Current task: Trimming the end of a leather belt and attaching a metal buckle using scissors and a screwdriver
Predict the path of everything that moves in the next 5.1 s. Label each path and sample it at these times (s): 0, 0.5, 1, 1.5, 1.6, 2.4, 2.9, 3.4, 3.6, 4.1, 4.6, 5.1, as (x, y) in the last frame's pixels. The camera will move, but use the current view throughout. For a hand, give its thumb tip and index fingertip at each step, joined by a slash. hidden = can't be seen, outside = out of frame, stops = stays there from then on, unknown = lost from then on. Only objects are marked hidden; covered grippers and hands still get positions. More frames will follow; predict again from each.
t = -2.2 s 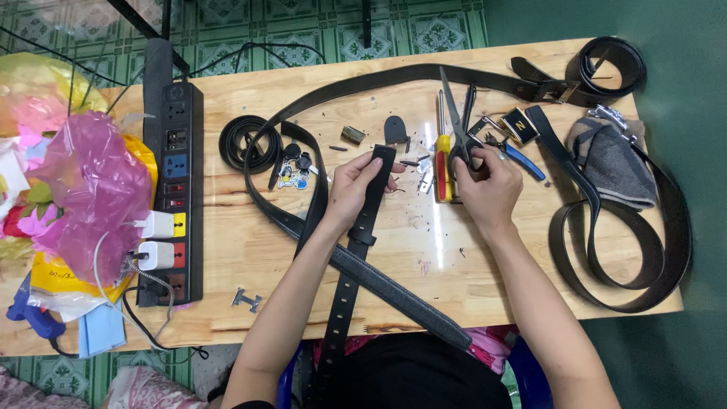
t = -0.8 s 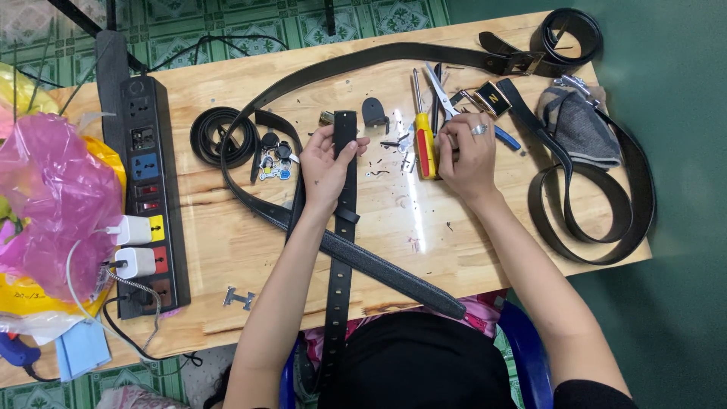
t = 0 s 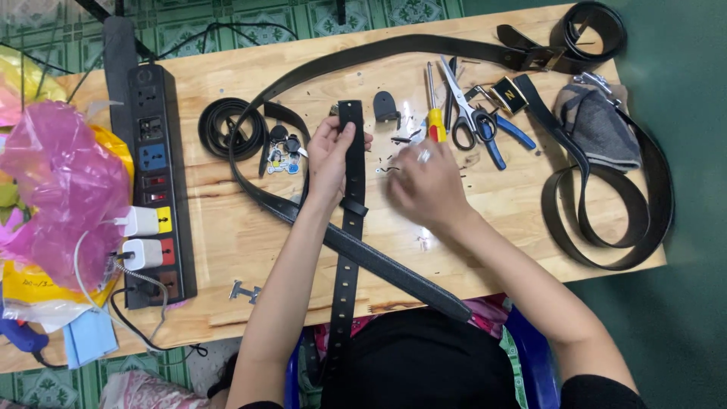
black leather belt with punched holes: (353, 216) (352, 214) (359, 218) (363, 224) (361, 225) (359, 225) (360, 224) (362, 228) (363, 229) (369, 232) stops
small rounded black leather tab: (385, 107) (411, 98) (521, 156) (400, 163) (393, 162) (390, 159) (388, 158) (393, 161) (393, 162) (405, 167) stops
dark metal pin buckle: (482, 100) (482, 100) (482, 100) (482, 100) (482, 100) (520, 85) (440, 127) (423, 137) (421, 138) (434, 128) (427, 128) (417, 130)
left hand: (351, 125)/(351, 118) (354, 123)/(357, 123) (378, 135)/(376, 135) (406, 159)/(403, 144) (396, 151)/(393, 142) (391, 145)/(389, 140) (385, 144)/(384, 142) (391, 151)/(389, 156) (390, 150)/(389, 156) (403, 156)/(402, 163) (407, 159)/(405, 162) (403, 153)/(403, 150)
right hand: (390, 174)/(390, 165) (421, 112)/(421, 100) (504, 155)/(519, 135) (447, 153)/(433, 145) (486, 113)/(481, 108) (530, 57)/(524, 54) (461, 120)/(453, 118) (434, 148)/(428, 142) (433, 156)/(428, 149) (429, 150)/(427, 145) (420, 152)/(427, 146) (423, 155)/(422, 151)

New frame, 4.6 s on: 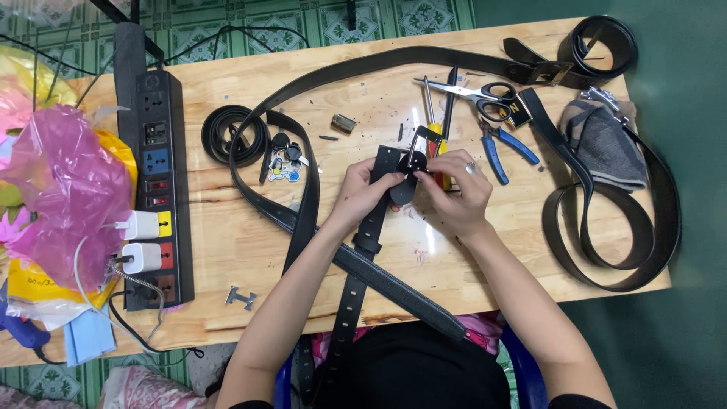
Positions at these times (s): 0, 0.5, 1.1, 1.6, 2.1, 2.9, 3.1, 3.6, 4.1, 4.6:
black leather belt with punched holes: (366, 249) (367, 247) (367, 247) (367, 246) (368, 245) (369, 244) (369, 246) (371, 245) (366, 242) (353, 272)
small rounded black leather tab: (406, 184) (406, 180) (409, 175) (435, 164) (422, 166) (415, 175) (417, 176) (415, 175) (480, 131) (493, 126)
dark metal pin buckle: (425, 145) (415, 147) (406, 146) (426, 167) (430, 182) (422, 198) (423, 199) (426, 195) (471, 168) (476, 164)
left hand: (404, 175)/(402, 177) (401, 169)/(401, 165) (400, 160)/(400, 159) (387, 152)/(395, 154) (408, 173)/(406, 154) (408, 171)/(404, 157) (409, 172)/(403, 159) (406, 173)/(400, 161) (386, 156)/(384, 152) (420, 177)/(424, 156)
right hand: (417, 169)/(424, 164) (419, 172)/(418, 169) (410, 181)/(410, 177) (432, 164)/(437, 157) (428, 167)/(438, 151) (413, 196)/(418, 156) (414, 197)/(414, 174) (413, 194)/(413, 170) (474, 141)/(476, 126) (484, 134)/(485, 122)

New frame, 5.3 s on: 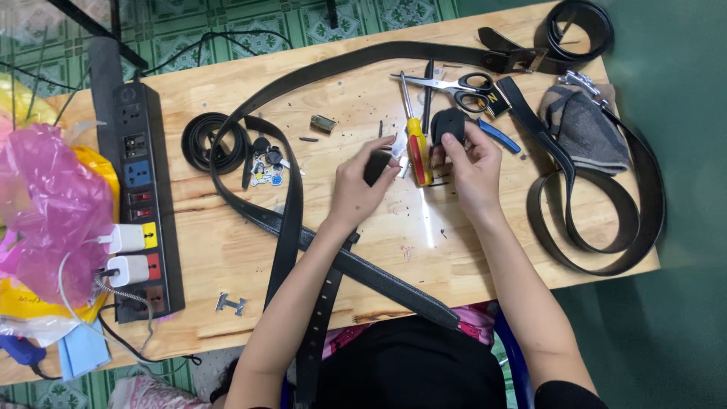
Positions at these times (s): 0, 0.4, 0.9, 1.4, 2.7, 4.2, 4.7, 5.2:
black leather belt with punched holes: (337, 267) (351, 245) (352, 243) (352, 244) (352, 246) (351, 245) stops
small rounded black leather tab: (448, 127) (418, 152) (404, 175) (399, 177) (389, 178) (386, 181) stops
dark metal pin buckle: (440, 166) (429, 185) (421, 200) (416, 201) (420, 188) (418, 190) (417, 192) (412, 195)
left hand: (398, 169)/(396, 136) (384, 171)/(371, 138) (390, 178)/(377, 142) (389, 181)/(378, 142) (387, 182)/(372, 144) (383, 182)/(370, 145) (380, 183)/(376, 148) (380, 184)/(378, 154)
right hand: (445, 136)/(443, 124) (422, 160)/(419, 144) (418, 180)/(401, 174) (406, 186)/(390, 173) (388, 183)/(390, 178) (388, 187)/(387, 179) (386, 187)/(382, 180) (386, 185)/(380, 180)

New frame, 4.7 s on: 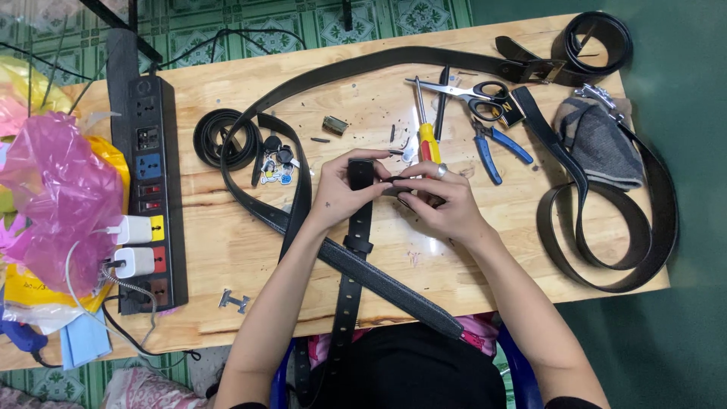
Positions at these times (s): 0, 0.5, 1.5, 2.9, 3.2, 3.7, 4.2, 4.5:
small rounded black leather tab: (395, 185) (395, 187) (400, 189) (412, 198) stops
dark metal pin buckle: (429, 199) (424, 201) (415, 210) (410, 198) stops
left hand: (391, 187)/(389, 152) (391, 188)/(391, 158) (393, 181)/(391, 154) (399, 178)/(395, 157) (398, 178)/(395, 164) stops
right hand: (398, 191)/(394, 185) (398, 189)/(392, 185) (406, 188)/(409, 191) (404, 183)/(404, 181) (406, 180)/(404, 176) (405, 179)/(407, 172) stops

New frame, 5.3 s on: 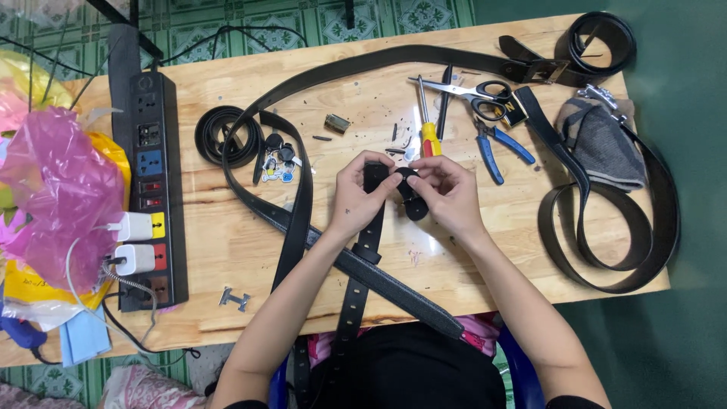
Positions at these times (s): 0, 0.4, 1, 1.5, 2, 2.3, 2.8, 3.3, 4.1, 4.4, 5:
small rounded black leather tab: (411, 193) (423, 187) (440, 175) (431, 199) (430, 202) (430, 204) (432, 205) (424, 194) (419, 184) (416, 178) (413, 164)
dark metal pin buckle: (413, 200) (431, 194) (448, 195) (454, 209) (454, 210) (454, 211) (458, 210) (448, 187) (445, 181) (438, 169) (435, 153)
left hand: (400, 174)/(392, 163) (402, 176)/(393, 159) (418, 193)/(418, 179) (426, 206)/(424, 188) (421, 213)/(423, 189) (422, 210)/(425, 190) (422, 214)/(427, 195) (417, 207)/(420, 192) (412, 198)/(413, 192) (411, 193)/(411, 186) (406, 182)/(405, 178)
right hand: (409, 179)/(410, 164) (416, 176)/(419, 164) (436, 178)/(437, 167) (436, 198)/(431, 182) (440, 193)/(431, 185) (441, 198)/(429, 194) (440, 192)/(427, 175) (428, 204)/(421, 180) (436, 185)/(439, 163) (429, 168)/(437, 153) (437, 167)/(449, 140)

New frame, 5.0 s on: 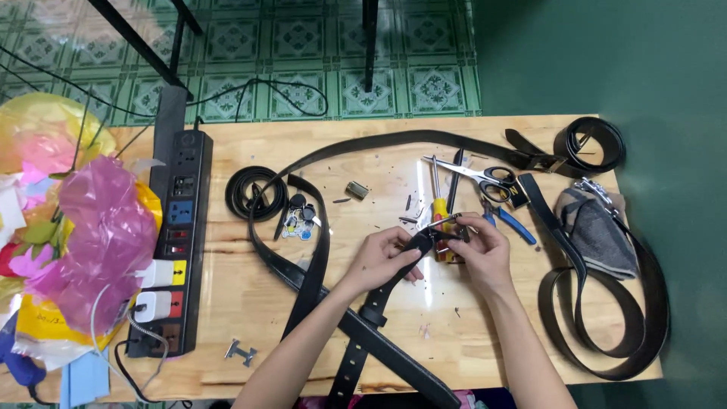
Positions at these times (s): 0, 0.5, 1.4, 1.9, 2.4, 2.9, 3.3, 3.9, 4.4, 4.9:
small rounded black leather tab: (427, 237) (427, 227) (401, 211) (400, 220) (404, 219) (421, 209) (419, 213) (409, 219) (409, 218) (419, 214)
dark metal pin buckle: (446, 228) (437, 216) (413, 196) (426, 218) (417, 216) (431, 200) (430, 201) (427, 214) (426, 207) (433, 199)
left hand: (420, 254)/(419, 250) (421, 251)/(415, 249) (399, 226)/(394, 225) (400, 225)/(393, 225) (407, 235)/(400, 231) (408, 233)/(404, 231) (410, 235)/(404, 231) (406, 232)/(400, 230) (407, 236)/(402, 231) (399, 226)/(405, 233)
right hand: (448, 241)/(460, 217) (446, 220)/(453, 212) (410, 224)/(412, 204) (421, 233)/(407, 225) (423, 232)/(416, 221) (430, 215)/(432, 207) (428, 216)/(430, 209) (428, 225)/(416, 224) (429, 223)/(421, 219) (435, 212)/(432, 210)

